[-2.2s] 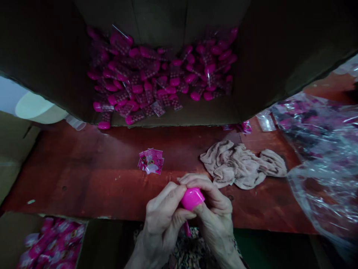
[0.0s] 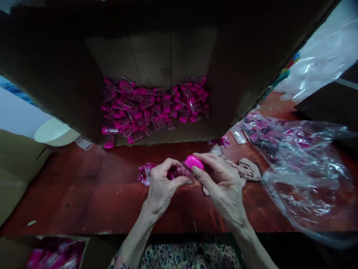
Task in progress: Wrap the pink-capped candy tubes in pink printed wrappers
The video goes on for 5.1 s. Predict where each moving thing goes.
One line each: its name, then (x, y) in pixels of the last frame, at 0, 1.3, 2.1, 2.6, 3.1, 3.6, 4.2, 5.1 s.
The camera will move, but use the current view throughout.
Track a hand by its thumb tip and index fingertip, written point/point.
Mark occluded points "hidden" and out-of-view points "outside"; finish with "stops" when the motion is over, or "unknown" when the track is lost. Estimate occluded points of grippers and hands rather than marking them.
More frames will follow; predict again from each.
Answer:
pink-capped candy tube: (191, 166) (177, 197) (169, 193) (133, 188) (127, 175) (145, 149) (150, 138) (190, 162)
crumpled pink printed wrapper: (173, 175) (164, 200) (158, 197) (131, 205) (128, 190) (148, 161) (153, 160) (159, 159)
left hand: (191, 177)/(183, 169) (181, 193)/(175, 171) (171, 191)/(168, 178) (133, 184)/(129, 179) (127, 171)/(124, 171) (145, 145)/(141, 145) (153, 138)/(148, 135) (161, 147)/(158, 140)
right hand: (194, 166)/(192, 155) (168, 227)/(176, 172) (163, 212)/(169, 171) (154, 170)/(157, 161) (147, 170)/(143, 167) (163, 158)/(161, 156) (164, 171)/(164, 163) (178, 164)/(181, 166)

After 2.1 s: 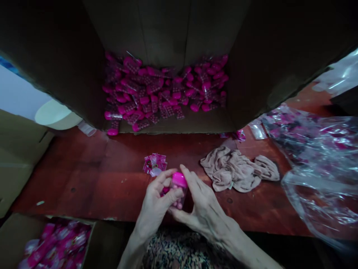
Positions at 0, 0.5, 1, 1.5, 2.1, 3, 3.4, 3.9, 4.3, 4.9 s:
pink-capped candy tube: (178, 189) (138, 179) (132, 166) (152, 139) (158, 127) (203, 157) (194, 148) (183, 161) (181, 162) (181, 164)
crumpled pink printed wrapper: (166, 192) (136, 196) (133, 181) (155, 152) (160, 151) (166, 150) (174, 149) (163, 146) (155, 143) (155, 143)
left hand: (182, 188)/(178, 173) (138, 176)/(134, 170) (132, 162)/(129, 161) (152, 135)/(147, 135) (162, 128)/(156, 123) (169, 137)/(167, 129) (174, 137)/(172, 133) unknown
right hand: (170, 208)/(180, 166) (161, 162)/(164, 152) (152, 161)/(149, 157) (172, 149)/(169, 147) (172, 163)/(172, 155) (189, 158)/(191, 160) (182, 147)/(184, 145) (183, 159)/(182, 161) (185, 162)/(181, 162) (184, 163)/(181, 164)

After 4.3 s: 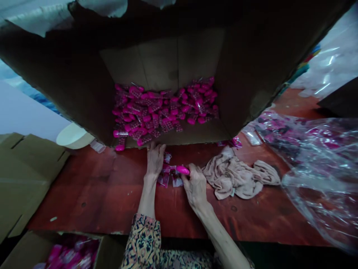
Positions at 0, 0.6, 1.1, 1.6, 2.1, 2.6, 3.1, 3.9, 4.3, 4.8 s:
pink-capped candy tube: (183, 172) (183, 174) (192, 172) (192, 177) (191, 181) (188, 183) (186, 183) (182, 186) (189, 178) (184, 180)
pink printed wrapper sleeve: hidden (163, 174) (173, 169) (171, 173) (168, 180) (164, 182) (163, 182) (164, 183) (166, 192) (165, 184)
left hand: (164, 145)/(168, 147) (155, 148)/(152, 135) (174, 168)/(172, 166) (173, 175)/(171, 172) (172, 182)/(168, 182) (168, 183)/(164, 180) (163, 179)/(161, 178) (163, 187)/(163, 187) (158, 178)/(161, 182) (156, 179)/(161, 183)
right hand: (186, 171)/(183, 171) (186, 173)/(183, 174) (181, 170)/(185, 172) (177, 177)/(183, 177) (173, 184)/(182, 184) (171, 186)/(180, 185) (170, 188)/(176, 185) (170, 190)/(177, 192) (174, 183)/(182, 184) (168, 186)/(176, 187)

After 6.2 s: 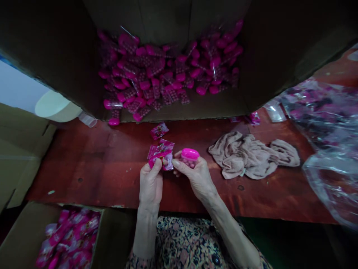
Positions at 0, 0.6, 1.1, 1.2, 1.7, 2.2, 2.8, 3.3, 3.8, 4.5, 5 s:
pink-capped candy tube: (189, 158) (187, 158) (194, 156) (194, 156) (193, 160) (191, 160) (191, 165) (186, 169) (186, 171) (193, 174) (186, 183)
pink printed wrapper sleeve: (161, 161) (161, 162) (164, 164) (163, 163) (166, 164) (168, 165) (165, 165) (164, 165) (169, 165) (176, 160) (167, 165)
left hand: (161, 158)/(164, 160) (162, 160)/(166, 162) (163, 161)/(168, 168) (161, 160)/(166, 169) (167, 160)/(172, 161) (169, 165)/(175, 165) (164, 161)/(168, 157) (167, 163)/(171, 158) (173, 166)/(178, 160) (174, 160)/(169, 151) (179, 177)/(179, 166)
right hand: (173, 161)/(175, 156) (172, 162)/(172, 156) (176, 159)/(179, 154) (175, 160)/(178, 154) (174, 164)/(177, 158) (181, 163)/(180, 161) (177, 174)/(185, 164) (180, 181)/(179, 176) (178, 179)/(184, 180) (179, 183)/(184, 183) (170, 200)/(172, 184)

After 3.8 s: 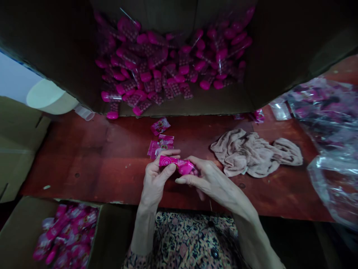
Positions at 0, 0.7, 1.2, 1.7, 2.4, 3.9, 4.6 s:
pink-capped candy tube: (189, 169) (197, 172) (189, 181) (187, 179) (178, 178) (171, 191) (169, 191)
pink printed wrapper sleeve: (171, 162) (180, 157) (169, 162) (170, 162) (161, 157) (156, 167) (156, 174)
left hand: (175, 163)/(180, 157) (178, 157)/(173, 148) (183, 174)/(182, 163) (182, 172)/(183, 170) (171, 170)/(176, 171) (161, 184)/(174, 173) (166, 186)/(175, 175)
right hand: (180, 176)/(186, 177) (183, 181)/(187, 181) (172, 198)/(175, 182) (179, 188)/(178, 193) (172, 188)/(170, 190) (169, 199)/(163, 203) (167, 201)/(161, 198)

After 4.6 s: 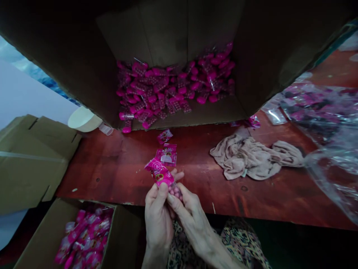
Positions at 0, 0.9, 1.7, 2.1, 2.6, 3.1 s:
pink-capped candy tube: (171, 187) (172, 191) (175, 190) (176, 187) (177, 187) (177, 183)
pink printed wrapper sleeve: (159, 173) (162, 179) (164, 180) (164, 176) (167, 172) (171, 177)
left hand: (167, 182)/(175, 174) (170, 187)/(178, 181) (159, 173)/(163, 176) (149, 172)/(155, 168) (170, 175)/(179, 174) (178, 182)/(186, 180)
right hand: (168, 194)/(164, 194) (172, 196)/(170, 211) (172, 193)/(167, 193) (176, 189)/(170, 189) (180, 193)/(176, 202) (177, 188)/(175, 199)

